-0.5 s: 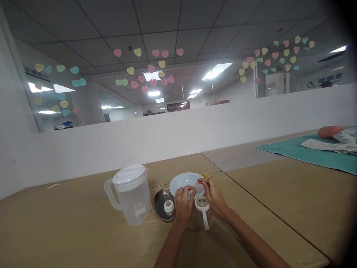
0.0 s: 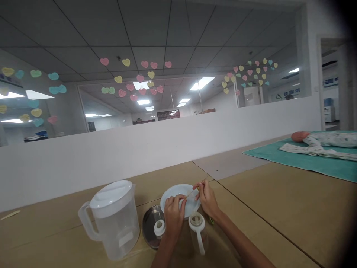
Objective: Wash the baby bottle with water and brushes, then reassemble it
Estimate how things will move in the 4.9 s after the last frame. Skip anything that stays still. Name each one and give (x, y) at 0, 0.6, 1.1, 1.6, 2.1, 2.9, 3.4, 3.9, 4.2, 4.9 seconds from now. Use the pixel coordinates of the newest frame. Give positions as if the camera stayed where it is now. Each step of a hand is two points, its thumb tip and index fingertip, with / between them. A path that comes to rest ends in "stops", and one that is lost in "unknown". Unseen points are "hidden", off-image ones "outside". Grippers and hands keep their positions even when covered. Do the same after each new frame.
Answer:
white screw collar ring: (160, 228) (160, 228) (160, 228) (160, 228) (160, 228) (160, 228) (160, 228) (170, 223) (176, 220) (193, 212)
clear silicone nipple: (184, 201) (178, 197) (176, 197) (179, 202) (187, 208) (182, 220) hidden hidden hidden hidden
thin wire cleaning brush: (192, 193) (206, 184) (193, 196) (194, 198) (194, 197) (197, 199) (186, 209) (185, 208) hidden hidden
left hand: (184, 200)/(184, 198) (174, 197)/(176, 195) (176, 198)/(177, 196) (181, 203)/(180, 199) (189, 211)/(189, 207) (187, 222)/(187, 217) (158, 220)/(163, 217) (160, 217)/(160, 219) (161, 223)/(160, 221) (186, 221)/(189, 213)
right hand: (200, 183)/(198, 187) (217, 176)/(216, 179) (201, 193)/(200, 195) (201, 195)/(200, 197) (202, 195)/(200, 197) (206, 193)/(200, 197) (197, 213)/(195, 216) (197, 213)/(192, 214) (194, 214)/(186, 211) (192, 221)/(193, 202)

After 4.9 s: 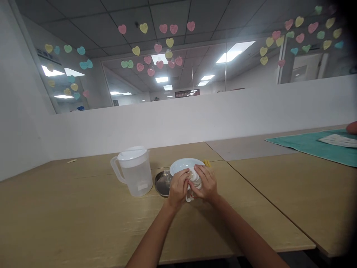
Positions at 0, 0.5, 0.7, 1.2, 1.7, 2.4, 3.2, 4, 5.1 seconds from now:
white screw collar ring: (194, 176) (193, 174) (196, 174) (196, 172) (197, 171) (200, 170) (192, 177) stops
left hand: (187, 180)/(190, 175) (186, 178)/(189, 175) (188, 179)/(192, 177) (190, 181)/(194, 178) (191, 181)/(195, 179) (197, 185)/(190, 168) (195, 184)/(187, 166) (197, 184)/(187, 168) (196, 184)/(189, 171)
right hand: (192, 181)/(194, 167) (190, 179)/(192, 169) (192, 178)/(193, 171) (201, 175)/(197, 173) (203, 173)/(200, 175) (197, 172)/(199, 164) (192, 179)/(190, 173) (201, 173)/(200, 180) (199, 179)/(198, 176)

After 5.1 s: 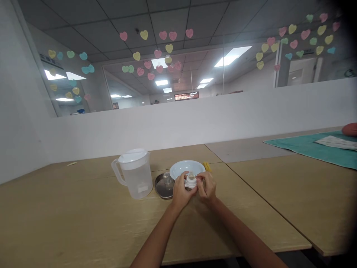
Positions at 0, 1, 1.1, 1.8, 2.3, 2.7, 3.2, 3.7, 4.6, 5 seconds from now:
clear plastic bottle cap: (167, 179) (167, 179) (167, 179) (167, 179) (167, 179) (166, 178) (167, 170) (188, 173) (189, 178) (189, 179)
left hand: (196, 186)/(189, 173) (195, 188)/(192, 176) (195, 188)/(190, 174) (194, 189)/(187, 172) (192, 191)/(188, 172) (168, 179)/(166, 171) (169, 173)/(164, 169) (186, 182)/(187, 175) (187, 184)/(190, 177) (188, 183)/(190, 176)
right hand: (199, 180)/(197, 178) (196, 181)/(193, 173) (196, 181)/(193, 173) (189, 180)/(190, 177) (189, 181)/(191, 179) (188, 182)/(189, 177) (187, 183)/(190, 173) (188, 183)/(192, 166) (188, 183)/(188, 170) (189, 183)/(188, 171)

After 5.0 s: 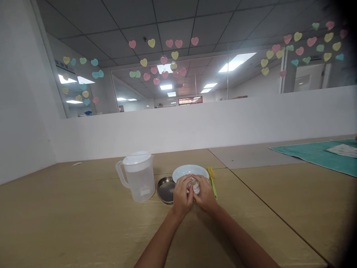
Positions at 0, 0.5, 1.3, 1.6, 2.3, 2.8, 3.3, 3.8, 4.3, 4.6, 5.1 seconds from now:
clear plastic bottle cap: (192, 183) (193, 182) (192, 183) (192, 183) (192, 179) (192, 179) (192, 179) (193, 178) (192, 178) (194, 178) (206, 174)
left hand: (191, 187)/(193, 181) (191, 186)/(192, 179) (191, 187)/(194, 186) (191, 187)/(195, 186) (194, 195)/(187, 175) (195, 197)/(187, 175) (195, 197)/(187, 174) (195, 196)/(187, 174) (199, 195)/(187, 174) (200, 196)/(188, 174) (202, 196)/(191, 175)
right hand: (192, 187)/(192, 175) (192, 187)/(192, 175) (192, 187)/(192, 176) (192, 188)/(191, 177) (198, 185)/(192, 176) (199, 184)/(194, 176) (199, 184)/(194, 176) (200, 183)/(196, 173) (194, 180)/(193, 172) (194, 179)/(193, 172) (204, 178)/(209, 169)

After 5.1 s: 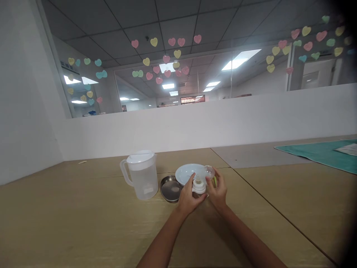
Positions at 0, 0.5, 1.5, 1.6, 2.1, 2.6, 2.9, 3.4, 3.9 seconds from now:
left hand: (205, 195)/(194, 174) (203, 194)/(197, 174) (200, 192)/(195, 174) stops
right hand: (208, 177)/(213, 168) (205, 175)/(205, 168) (204, 179)/(201, 177) (205, 177)/(202, 176) (198, 183)/(196, 179) (194, 186)/(195, 179) stops

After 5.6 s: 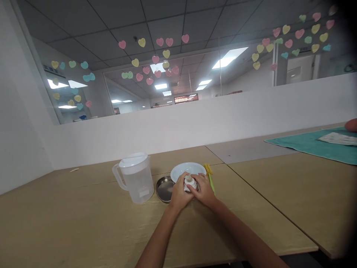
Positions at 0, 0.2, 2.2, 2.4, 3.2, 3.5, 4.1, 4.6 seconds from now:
left hand: (194, 191)/(189, 175) (194, 191)/(189, 176) (195, 192)/(189, 174) (196, 192)/(189, 174) (195, 191)/(188, 173) (194, 194)/(184, 171) stops

